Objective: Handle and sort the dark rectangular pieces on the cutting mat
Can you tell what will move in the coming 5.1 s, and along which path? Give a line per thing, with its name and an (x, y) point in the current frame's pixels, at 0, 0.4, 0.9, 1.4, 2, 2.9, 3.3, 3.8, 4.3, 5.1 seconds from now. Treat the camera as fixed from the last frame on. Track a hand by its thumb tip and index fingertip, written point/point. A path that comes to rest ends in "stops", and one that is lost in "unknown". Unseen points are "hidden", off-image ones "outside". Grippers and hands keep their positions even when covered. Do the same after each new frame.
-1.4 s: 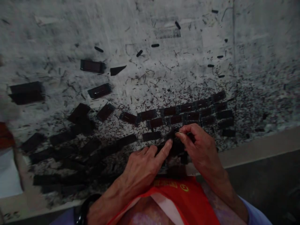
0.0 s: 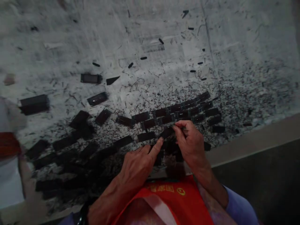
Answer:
dark rectangular piece: (167, 133) (166, 133) (166, 133) (170, 135) (165, 134) (181, 123) (184, 124) stops
dark rectangular piece: hidden hidden hidden hidden hidden hidden (187, 158) (189, 154) (190, 151) (206, 142)
left hand: (149, 155)/(161, 140) (150, 153)/(160, 139) (151, 151)/(160, 138) (158, 147)/(161, 142) (153, 149)/(157, 143) (167, 135)/(172, 127) (165, 136)/(173, 127) (167, 134)/(172, 126) (169, 134)/(173, 126) (172, 132)/(173, 126)
right hand: (176, 128)/(175, 127) (173, 128)/(176, 128) (176, 130)/(174, 128) (179, 137)/(176, 138) (174, 136)/(167, 132) (174, 138)/(171, 138) (188, 155)/(186, 158) (187, 172)/(186, 174) (213, 168)/(209, 175) (235, 144)/(233, 155)

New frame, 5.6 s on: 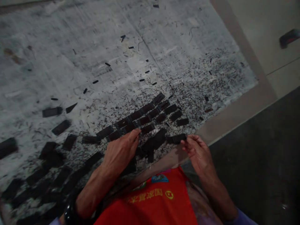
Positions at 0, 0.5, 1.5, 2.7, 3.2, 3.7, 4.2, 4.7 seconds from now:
dark rectangular piece: (179, 138) (183, 140) (195, 113) hidden (197, 111) stops
stack of dark rectangular pieces: hidden hidden hidden hidden hidden hidden (126, 146) (110, 149)
left hand: (136, 139)/(139, 132) (135, 141)/(138, 132) (133, 142)/(136, 132) (132, 142)/(136, 133) (132, 145)/(138, 134) (133, 143)/(140, 133) (132, 143)/(138, 137) (121, 145)/(125, 141)
right hand: (188, 139)/(189, 138) (193, 137)/(192, 134) (204, 115)/(203, 114) (197, 83)/(207, 74) (209, 91)/(208, 81) (159, 131)/(154, 127) (159, 132)/(152, 129) (155, 132)/(150, 130)

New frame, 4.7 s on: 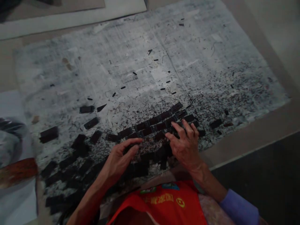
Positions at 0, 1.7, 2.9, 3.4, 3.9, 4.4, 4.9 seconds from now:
stack of dark rectangular pieces: (130, 148) (150, 164) (154, 173) (151, 166) (143, 162) hidden hidden
dark rectangular piece: hidden hidden (171, 153) (163, 159) (161, 144) (159, 138) (160, 138)
left hand: (140, 146)/(143, 143) (165, 165)/(166, 161) (152, 148)/(168, 146) (164, 165)/(166, 168) (150, 156)/(151, 161) (151, 159)/(158, 144) (151, 158)/(157, 143)
right hand: (171, 139)/(166, 136) outside/(260, 210) (178, 155)/(180, 163) (164, 157)/(168, 162) (168, 142)/(169, 143) (165, 139)/(165, 139) (164, 138)/(164, 138)

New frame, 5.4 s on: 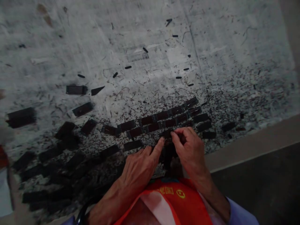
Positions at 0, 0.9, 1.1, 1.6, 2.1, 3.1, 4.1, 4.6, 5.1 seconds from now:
right hand: (174, 133)/(174, 135) (175, 136)/(174, 138) (174, 138)/(173, 139) (174, 139)/(173, 141) (174, 139)/(174, 141) (180, 143)/(181, 145) (174, 140)/(174, 141) (175, 140)/(174, 141) (172, 141)/(173, 142)

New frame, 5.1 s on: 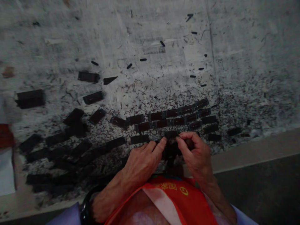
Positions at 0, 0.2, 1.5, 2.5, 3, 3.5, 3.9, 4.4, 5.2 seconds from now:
right hand: (179, 139)/(180, 139) (181, 139)/(180, 139) (178, 137)/(178, 139) (189, 138)/(185, 134) (181, 144)/(175, 134) (181, 144)/(174, 133) (183, 145)/(173, 135) (187, 147)/(178, 138) (191, 164)/(187, 158)

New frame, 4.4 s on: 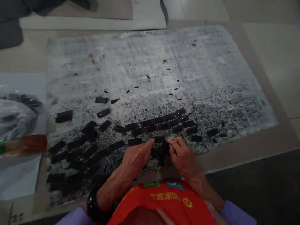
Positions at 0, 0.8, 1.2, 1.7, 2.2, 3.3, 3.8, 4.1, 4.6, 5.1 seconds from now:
stack of dark rectangular pieces: hidden hidden (172, 151) (176, 149) (176, 145) hidden hidden hidden hidden hidden
dark rectangular piece: hidden hidden hidden (182, 145) (179, 130) (178, 130) (179, 128) (178, 129) (177, 129) (176, 130)
right hand: (172, 147)/(166, 141) (171, 155)/(169, 152) (179, 153)/(180, 156) (186, 143)/(186, 147) (186, 131)/(185, 132) (184, 128)/(183, 130) (190, 129)/(186, 127) (186, 134)/(181, 128) (186, 132)/(181, 127) (187, 137)/(181, 130)

